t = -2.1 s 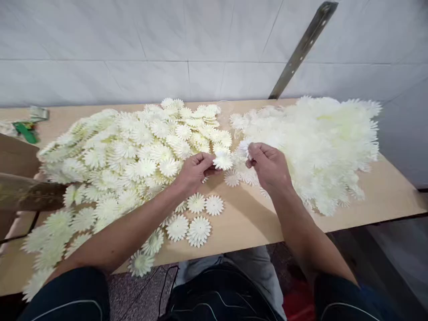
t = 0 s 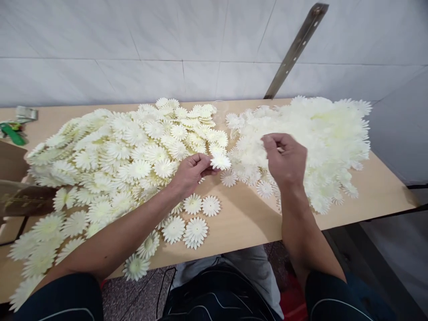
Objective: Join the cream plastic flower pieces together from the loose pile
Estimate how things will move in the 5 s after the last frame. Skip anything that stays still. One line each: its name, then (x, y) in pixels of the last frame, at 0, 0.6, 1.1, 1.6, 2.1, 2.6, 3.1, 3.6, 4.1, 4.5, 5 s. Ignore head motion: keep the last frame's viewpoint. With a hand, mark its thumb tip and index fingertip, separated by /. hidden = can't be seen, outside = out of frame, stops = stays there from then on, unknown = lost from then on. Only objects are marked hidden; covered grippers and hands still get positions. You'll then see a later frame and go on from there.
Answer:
right hand: (265, 137)/(264, 143) (215, 163)/(218, 163) (226, 151)/(229, 166) (252, 140)/(255, 150) (219, 162)/(222, 160) (218, 162)/(218, 163) (219, 161)/(219, 162) (222, 158)/(222, 165) (219, 160)/(220, 165) (224, 157)/(224, 164) (222, 157)/(223, 165)

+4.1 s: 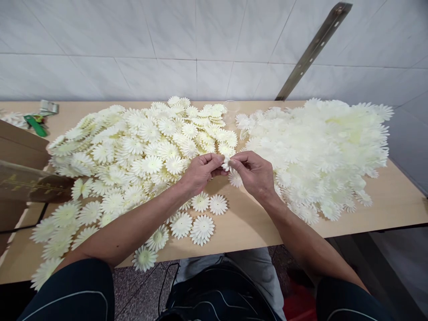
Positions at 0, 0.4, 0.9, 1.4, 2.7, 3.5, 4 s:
left hand: (229, 155)/(222, 164) (231, 157)/(226, 165) (232, 160)/(226, 163) (232, 161)/(226, 164) (230, 161)/(221, 164) (234, 166)/(225, 169) (232, 158)/(226, 165)
right hand: (230, 159)/(230, 164) (235, 156)/(234, 163) (233, 156)/(233, 164) (232, 158)/(232, 164) (271, 141)/(274, 146) (232, 160)/(243, 171) (235, 156)/(250, 173)

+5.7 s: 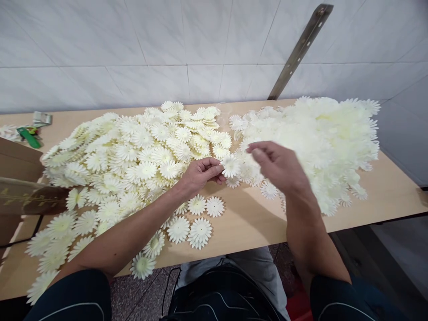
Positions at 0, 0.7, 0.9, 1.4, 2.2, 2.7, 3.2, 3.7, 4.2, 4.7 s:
stack of cream plastic flower pieces: (230, 167) (227, 168) (226, 168) (226, 171) (223, 167) (222, 167) (216, 169) (219, 171) (219, 167) (221, 168)
thin cream flower piece: hidden hidden hidden hidden hidden hidden (233, 160) (229, 161) (226, 160) (249, 156)

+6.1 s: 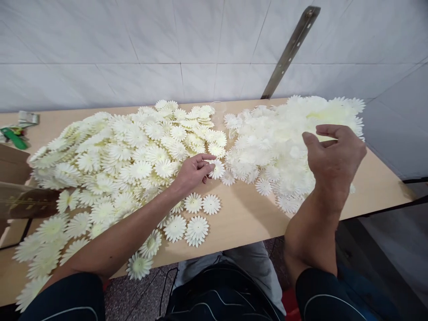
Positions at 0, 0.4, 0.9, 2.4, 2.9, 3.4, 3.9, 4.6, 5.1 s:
left hand: (220, 166)/(216, 160) (218, 160)/(213, 163) (218, 157)/(215, 164) (222, 163)/(214, 164) (220, 166)/(215, 167) (219, 164)/(214, 166) stops
right hand: (303, 133)/(310, 136) (215, 161)/(222, 163) (214, 161)/(235, 171) (218, 152)/(234, 170) (220, 159)/(224, 160) (228, 149)/(234, 156) (233, 147)/(246, 164) (240, 151)/(240, 150) (216, 161)/(238, 170)

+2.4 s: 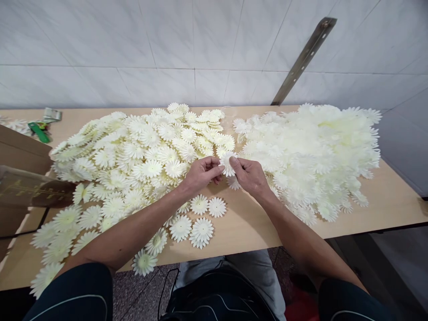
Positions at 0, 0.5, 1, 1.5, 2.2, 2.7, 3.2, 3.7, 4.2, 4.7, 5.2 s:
left hand: (231, 167)/(222, 167) (229, 170)/(223, 170) (228, 167)/(222, 169) (226, 166)/(220, 169) (228, 166)/(223, 168) (230, 166)/(225, 168) (228, 159)/(223, 168) (228, 160)/(220, 169) (222, 156)/(215, 164) (226, 159)/(220, 166) (227, 163)/(222, 170)
right hand: (228, 155)/(243, 174) (229, 162)/(232, 164) (238, 153)/(242, 160) (243, 152)/(254, 169) (250, 156)/(249, 155) (225, 164)/(246, 175) (228, 159)/(244, 175) (219, 172)/(231, 178) (237, 169)/(248, 181) (275, 150)/(272, 150) (223, 165)/(235, 173)

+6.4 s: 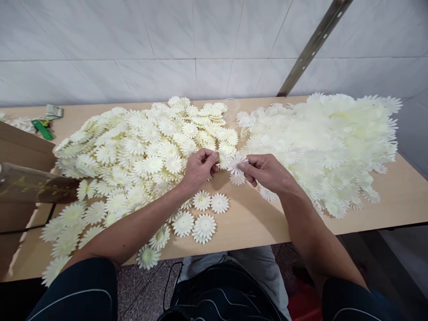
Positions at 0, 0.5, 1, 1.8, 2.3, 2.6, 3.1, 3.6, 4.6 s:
stack of cream plastic flower pieces: (225, 160) (225, 160) (230, 163) (232, 166) (231, 167) (230, 168) (225, 161) (230, 162) (231, 168)
left hand: (225, 151)/(217, 160) (226, 153)/(219, 161) (231, 158)/(226, 165) (233, 161)/(228, 164) (231, 161)/(226, 164) (235, 164)/(227, 169) (226, 152)/(220, 161) (230, 158)/(225, 164) (230, 162)/(226, 168)
right hand: (235, 164)/(249, 179) (256, 160)/(271, 175) (224, 162)/(236, 171) (222, 162)/(248, 174) (223, 165)/(242, 177) (220, 168)/(236, 179) (233, 170)/(248, 182) (251, 157)/(251, 162) (222, 163)/(239, 175)

